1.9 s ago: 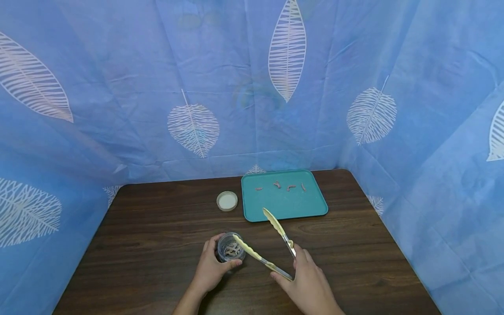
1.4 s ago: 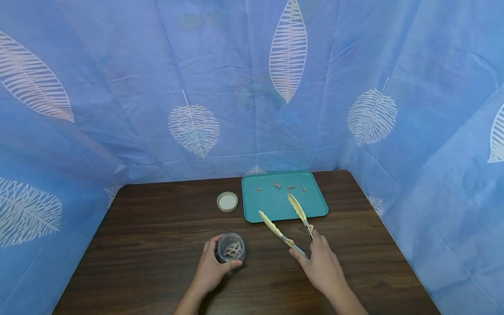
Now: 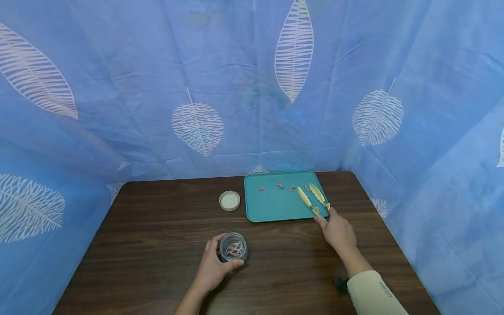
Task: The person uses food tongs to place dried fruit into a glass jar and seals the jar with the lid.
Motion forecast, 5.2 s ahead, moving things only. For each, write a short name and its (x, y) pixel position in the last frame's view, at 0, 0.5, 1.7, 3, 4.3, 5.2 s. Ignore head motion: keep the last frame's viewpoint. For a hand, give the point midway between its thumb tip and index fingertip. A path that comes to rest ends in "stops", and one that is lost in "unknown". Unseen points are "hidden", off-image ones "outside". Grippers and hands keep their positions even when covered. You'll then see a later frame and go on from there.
yellow-tipped metal tongs: (320, 207) (320, 206) (316, 214) (278, 248) (267, 263) (286, 245)
thin dried fruit strip: (306, 187) (304, 188) (298, 190) (246, 218) hidden hidden
right hand: (330, 213) (330, 211) (325, 221) (289, 256) (280, 268) (296, 249)

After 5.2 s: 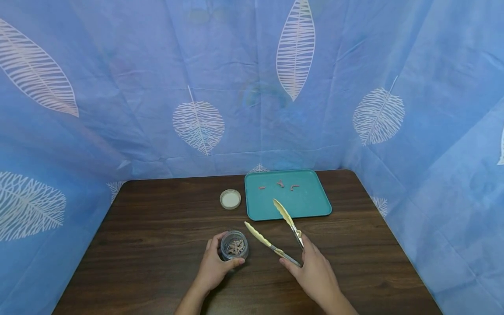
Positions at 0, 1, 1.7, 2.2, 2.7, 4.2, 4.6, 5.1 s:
yellow-tipped metal tongs: (287, 243) (308, 219) (312, 207) (312, 202) (313, 203) (296, 223) (282, 236) (272, 249)
curved dried fruit strip: (295, 186) (295, 186) (295, 186) (295, 186) (295, 186) (272, 196) (253, 206) (242, 222)
right hand: (297, 248) (316, 222) (321, 211) (321, 206) (321, 207) (304, 228) (291, 241) (282, 256)

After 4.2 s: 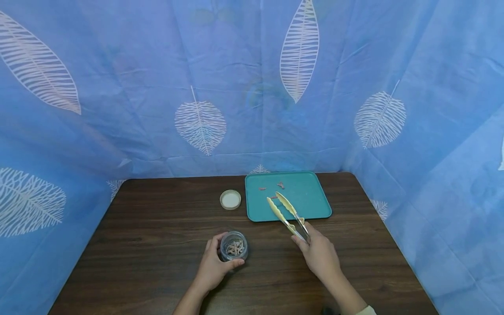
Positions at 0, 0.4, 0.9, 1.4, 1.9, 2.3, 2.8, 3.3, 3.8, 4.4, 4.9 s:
yellow-tipped metal tongs: (296, 225) (282, 237) (273, 250) (266, 261) (263, 263) (265, 262) (275, 248) (281, 233) (282, 221) (277, 208) (276, 203)
curved dried fruit strip: (273, 197) (254, 207) (243, 223) (233, 237) hidden hidden hidden hidden hidden hidden hidden
right hand: (305, 229) (291, 243) (282, 257) (278, 270) (276, 272) (277, 269) (284, 253) (289, 237) (293, 225) (287, 212) (285, 208)

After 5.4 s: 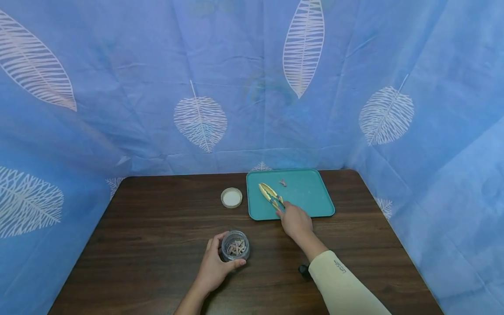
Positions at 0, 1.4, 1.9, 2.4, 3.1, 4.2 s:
yellow-tipped metal tongs: (277, 202) (276, 221) (268, 244) (264, 253) (267, 255) (299, 221)
short dried fruit piece: (261, 186) (255, 198) (238, 217) (231, 227) hidden hidden
right hand: (286, 207) (285, 226) (278, 250) (275, 261) (278, 260) (311, 225)

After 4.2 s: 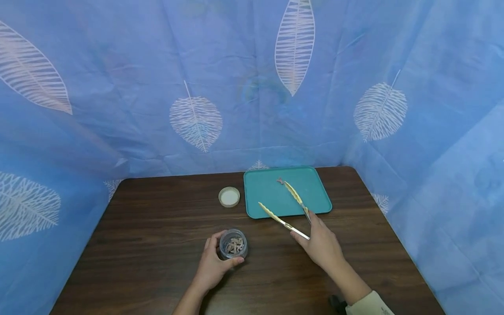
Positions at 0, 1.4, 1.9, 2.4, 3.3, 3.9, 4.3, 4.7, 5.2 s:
yellow-tipped metal tongs: (296, 219) (300, 198) (301, 199) (301, 206) (285, 233) (274, 250) (271, 261) (269, 265) (278, 258)
thick dried fruit piece: (280, 181) (280, 179) (280, 179) (279, 184) (257, 205) (240, 219) (234, 230) hidden hidden
right hand: (308, 222) (309, 203) (310, 205) (310, 214) (293, 244) (284, 262) (281, 272) (280, 277) (290, 266)

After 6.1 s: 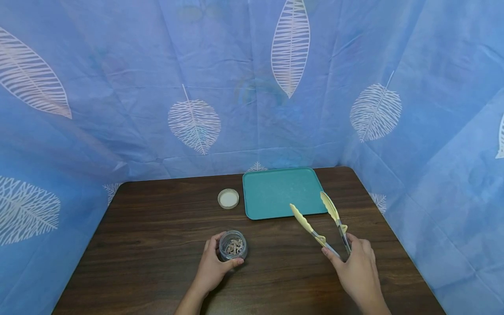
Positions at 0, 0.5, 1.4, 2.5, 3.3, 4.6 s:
yellow-tipped metal tongs: (332, 235) (366, 237) (372, 246) (370, 244) (372, 249) (372, 249)
right hand: (342, 242) (376, 244) (381, 259) (369, 236) (288, 232) (241, 244)

